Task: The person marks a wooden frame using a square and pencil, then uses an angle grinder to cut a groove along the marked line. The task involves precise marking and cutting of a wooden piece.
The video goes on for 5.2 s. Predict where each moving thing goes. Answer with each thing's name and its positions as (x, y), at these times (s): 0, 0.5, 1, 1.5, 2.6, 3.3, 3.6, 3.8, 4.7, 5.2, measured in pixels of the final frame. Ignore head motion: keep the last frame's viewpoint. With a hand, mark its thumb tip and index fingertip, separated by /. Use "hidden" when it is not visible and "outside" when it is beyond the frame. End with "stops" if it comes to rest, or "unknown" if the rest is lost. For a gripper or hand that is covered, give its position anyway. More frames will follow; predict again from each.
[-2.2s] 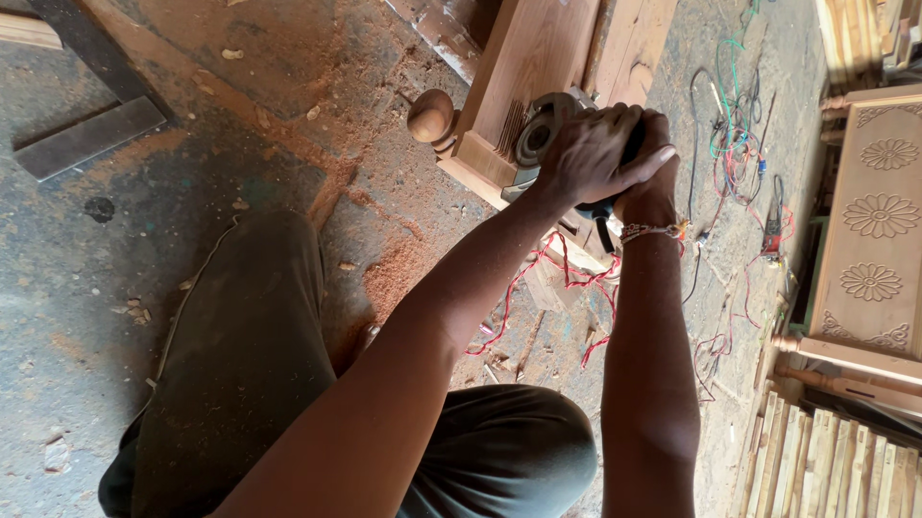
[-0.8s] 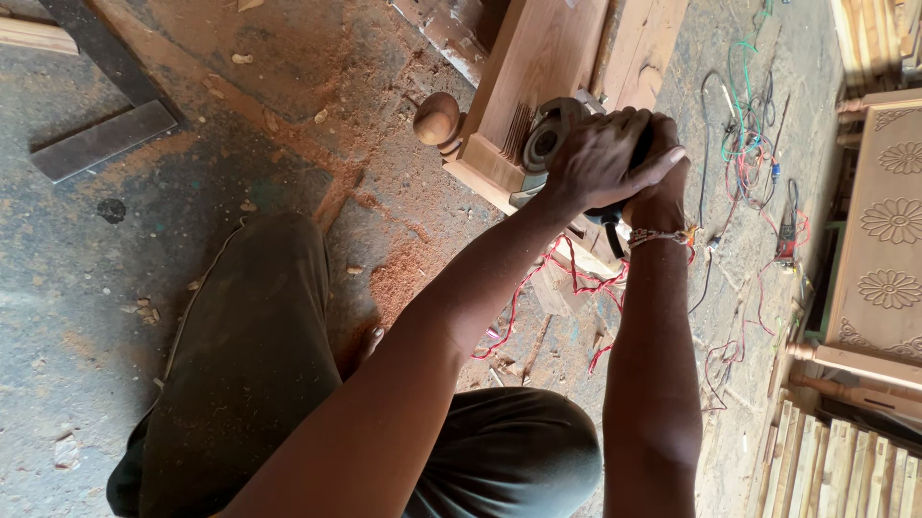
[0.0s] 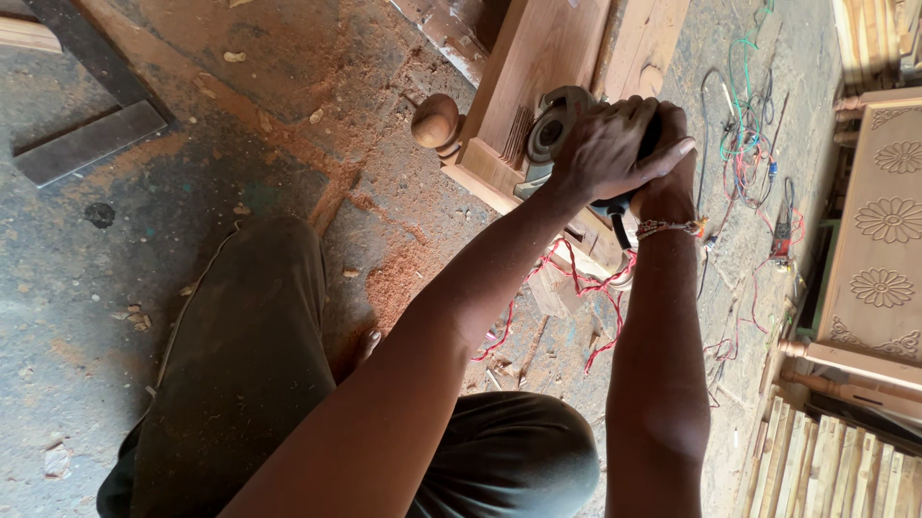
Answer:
angle grinder: (585, 140) (576, 156) (575, 161) (577, 158) (571, 168) (567, 164) (570, 156) (574, 149) (579, 141) (578, 140)
left hand: (684, 149)/(645, 110) (676, 172)/(637, 126) (676, 177)/(637, 138) (680, 171)/(638, 133) (673, 186)/(631, 146) (668, 181)/(627, 141) (674, 172)/(631, 134) (678, 165)/(635, 126) (681, 150)/(639, 119) (682, 147)/(637, 124)
right hand: (677, 105)/(648, 106) (664, 127)/(633, 128) (631, 146)/(628, 133) (667, 133)/(640, 121) (647, 148)/(631, 136) (650, 139)/(627, 130) (630, 147)/(634, 126) (635, 137)/(638, 114) (669, 108)/(642, 114) (673, 106)/(646, 114)

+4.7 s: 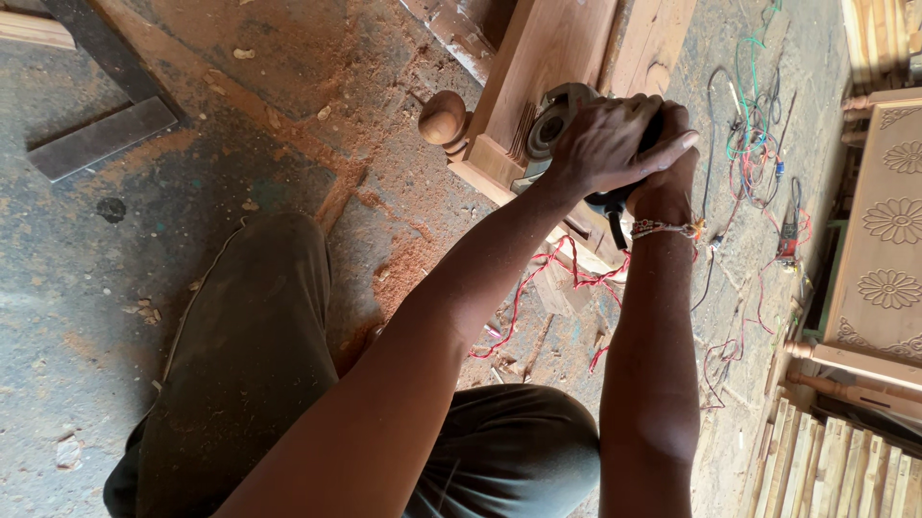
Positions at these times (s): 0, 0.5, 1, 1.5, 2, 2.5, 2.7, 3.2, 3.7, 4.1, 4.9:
angle grinder: (585, 138) (584, 137) (583, 147) (569, 181) (576, 153) (586, 137) (587, 134) (575, 167) (584, 141) (581, 146) (581, 133)
left hand: (688, 146)/(646, 116) (690, 144)/(644, 120) (687, 156)/(647, 122) (669, 192)/(631, 160) (678, 167)/(640, 131) (690, 145)/(645, 116) (691, 145)/(647, 117) (679, 176)/(641, 146) (686, 153)/(645, 117) (682, 162)/(648, 118) (686, 140)/(645, 102)
right hand: (677, 105)/(649, 111) (681, 102)/(653, 111) (674, 114)/(649, 119) (639, 153)/(627, 142) (631, 143)/(638, 124) (680, 103)/(650, 106) (681, 105)/(652, 111) (657, 140)/(635, 137) (678, 113)/(647, 110) (672, 117)/(642, 119) (668, 97)/(642, 97)

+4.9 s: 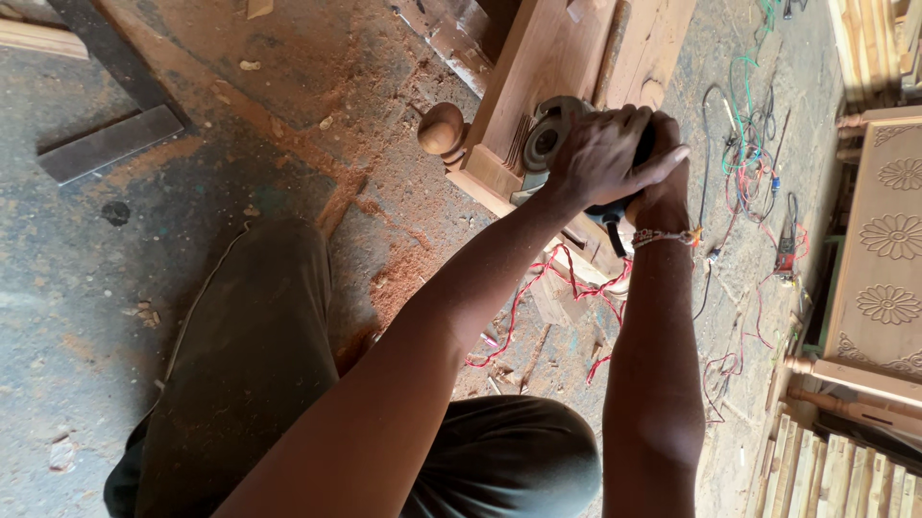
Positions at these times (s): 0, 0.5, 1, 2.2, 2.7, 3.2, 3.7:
angle grinder: (579, 148) (568, 183) (567, 177) (579, 151) stops
left hand: (679, 155)/(640, 120) (665, 199)/(629, 160) (664, 195)/(625, 156) (680, 163)/(638, 131) (682, 157)/(638, 129) (684, 160)/(641, 125) (682, 160)/(639, 115)
right hand: (661, 116)/(637, 115) (647, 157)/(625, 149) (651, 153)/(624, 152) (671, 122)/(643, 125) (672, 118)/(643, 120) (671, 114)/(643, 125) (670, 116)/(640, 117)

